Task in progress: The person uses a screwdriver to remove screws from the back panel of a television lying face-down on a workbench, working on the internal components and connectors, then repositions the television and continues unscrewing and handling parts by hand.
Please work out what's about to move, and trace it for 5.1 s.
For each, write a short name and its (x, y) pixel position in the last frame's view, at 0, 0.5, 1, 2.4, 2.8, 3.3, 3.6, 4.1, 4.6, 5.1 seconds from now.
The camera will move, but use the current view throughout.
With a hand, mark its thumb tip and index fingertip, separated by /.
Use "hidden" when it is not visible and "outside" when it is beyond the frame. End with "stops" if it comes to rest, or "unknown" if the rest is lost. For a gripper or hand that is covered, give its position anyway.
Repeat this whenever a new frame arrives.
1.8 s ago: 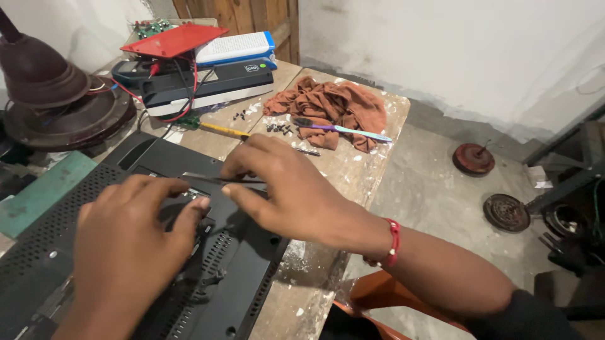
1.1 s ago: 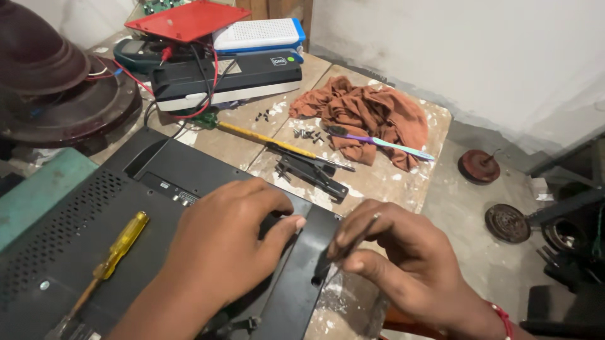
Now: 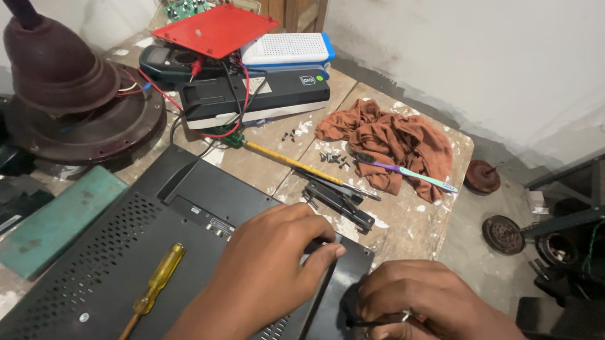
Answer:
metal tweezers: (380, 320) (374, 311) (383, 321) (361, 274) (351, 272) (349, 279) (356, 290) (373, 278) (368, 301) (359, 291)
left hand: (337, 251)/(323, 243) (338, 266)/(328, 253) (336, 274)/(325, 263) (331, 287)/(325, 270) (328, 287)/(324, 270) (334, 300)/(330, 280) (336, 299)/(330, 277) (338, 299)/(334, 283) (321, 271)/(324, 255) (323, 271)/(324, 256)
right hand: (372, 334)/(372, 314) (373, 330)/(365, 315) outside/(373, 326) (362, 302)/(362, 283) (357, 305)/(364, 285) (359, 301)/(354, 281) (363, 309)/(362, 292) (361, 303)/(364, 283) (360, 325)/(365, 304) (352, 321)/(352, 308)

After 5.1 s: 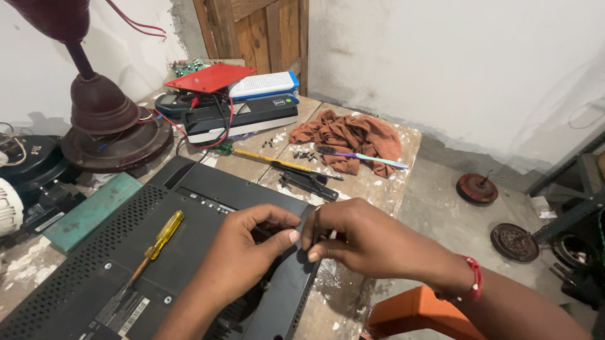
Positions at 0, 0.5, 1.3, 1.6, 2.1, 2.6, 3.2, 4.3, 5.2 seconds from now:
metal tweezers: (313, 231) (313, 232) (313, 219) (314, 219) (330, 190) (323, 192) (318, 184) (346, 211) (340, 230)
right hand: (310, 256)/(309, 245) (309, 255)/(312, 249) (306, 248)/(321, 237) (304, 248)/(323, 238) (316, 220)/(335, 219) (306, 202)/(316, 210) (300, 192)/(300, 196) (338, 223)/(333, 220) (329, 247)/(329, 241)

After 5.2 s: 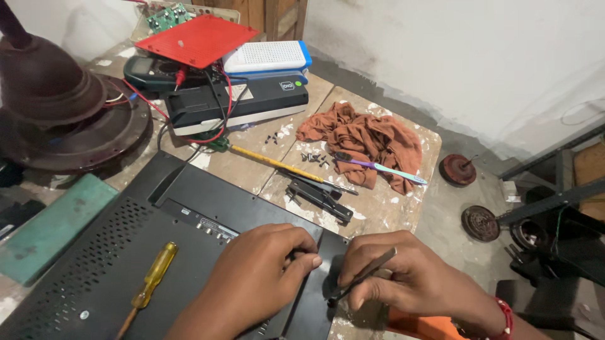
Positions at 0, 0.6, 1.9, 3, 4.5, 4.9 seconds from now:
metal tweezers: (364, 274) (363, 277) (348, 308) (328, 271) (371, 204) (342, 191)
small black screw: hidden hidden hidden hidden (314, 252) (257, 229)
left hand: (315, 263)/(310, 252) (315, 261)/(308, 253) (311, 257)/(305, 252) (300, 250)/(297, 238) (298, 256)/(298, 254) (249, 239)/(251, 245)
right hand: (352, 296)/(349, 284) (354, 302)/(351, 287) (348, 320)/(339, 301) (335, 280)/(331, 283) (384, 217)/(356, 208) (339, 197)/(317, 201)

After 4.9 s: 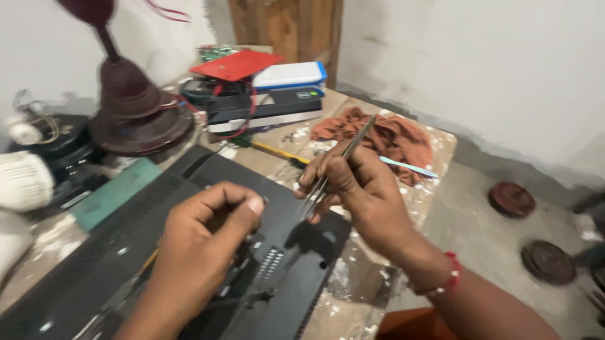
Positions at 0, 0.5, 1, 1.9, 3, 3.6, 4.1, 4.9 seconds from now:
metal tweezers: (338, 165) (278, 196) (255, 187) (248, 191) stops
small black screw: (265, 200) (210, 174) (205, 181) (249, 214) (242, 216) (264, 197) (329, 160) hidden
left hand: (257, 207)/(259, 216) (205, 180)/(214, 186) (196, 187)/(209, 194) (244, 220)/(241, 223) (232, 223)/(234, 218) (241, 225)/(239, 214) (267, 183)/(263, 176) (269, 177)/(268, 169)
right hand: (330, 164)/(317, 176) (264, 194)/(283, 186) (264, 204)/(276, 192) (258, 216)/(254, 215) (252, 212)/(247, 217) (277, 200)/(275, 194) (341, 157)/(342, 156) (338, 154)/(336, 150)

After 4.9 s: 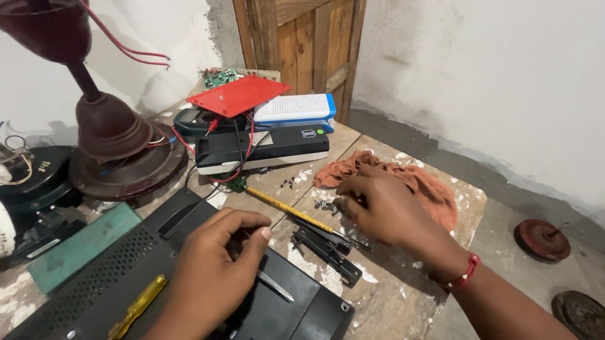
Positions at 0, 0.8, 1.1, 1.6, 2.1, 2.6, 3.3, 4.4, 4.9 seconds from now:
metal tweezers: (272, 284) (248, 255) (252, 200) (244, 153) (256, 161) (251, 178) (265, 216) (251, 254) (248, 276)
yellow-handled tester screwdriver: (128, 319) (128, 319) (128, 319) (128, 319) (128, 319) (128, 319) (128, 319) (118, 286) (164, 202)
left hand: (265, 233)/(266, 221) (176, 257)/(175, 246) (156, 266)/(153, 255) (165, 249)/(163, 241) (120, 268)/(117, 262) (118, 283)/(112, 273) (109, 282)/(99, 275) (155, 279)/(150, 268) (162, 179)/(172, 179)
right hand: (347, 200)/(345, 195) (262, 276)/(277, 258) (267, 218)/(284, 215) (257, 172)/(271, 179) (269, 182)/(281, 188) (270, 197)/(277, 201) (273, 197)/(278, 198) (247, 258)/(244, 239) (186, 174)/(192, 173)

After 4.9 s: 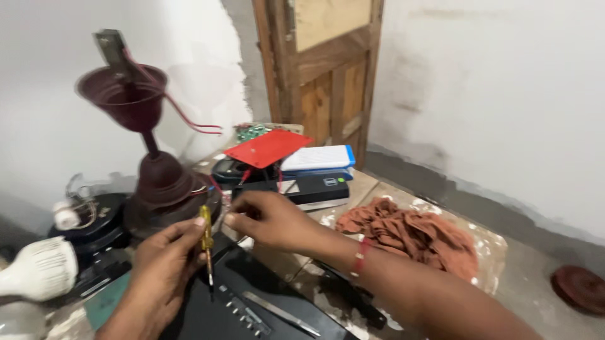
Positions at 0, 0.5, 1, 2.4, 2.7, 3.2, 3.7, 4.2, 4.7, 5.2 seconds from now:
yellow-handled tester screwdriver: (207, 247) (224, 253) (231, 208) (224, 215) (223, 219) (217, 207) (207, 215) (204, 219) (211, 221) (199, 227)
left hand: (201, 224)/(208, 224) (223, 227)/(225, 220) (206, 235)/(200, 232) (217, 239)/(213, 239) (222, 231)/(224, 227) (224, 235)/(233, 219) (221, 240)/(226, 230) (222, 241)/(223, 224) (220, 240)/(223, 229) (206, 239)/(209, 231)
right hand: (225, 221)/(228, 219) (215, 208)/(220, 218) (240, 187)/(237, 185) (233, 201)/(232, 199) (219, 209)/(231, 201) (215, 214)/(212, 202) (198, 227)/(201, 208) (210, 229)/(189, 213) (265, 178)/(269, 175) (246, 213)/(251, 212)

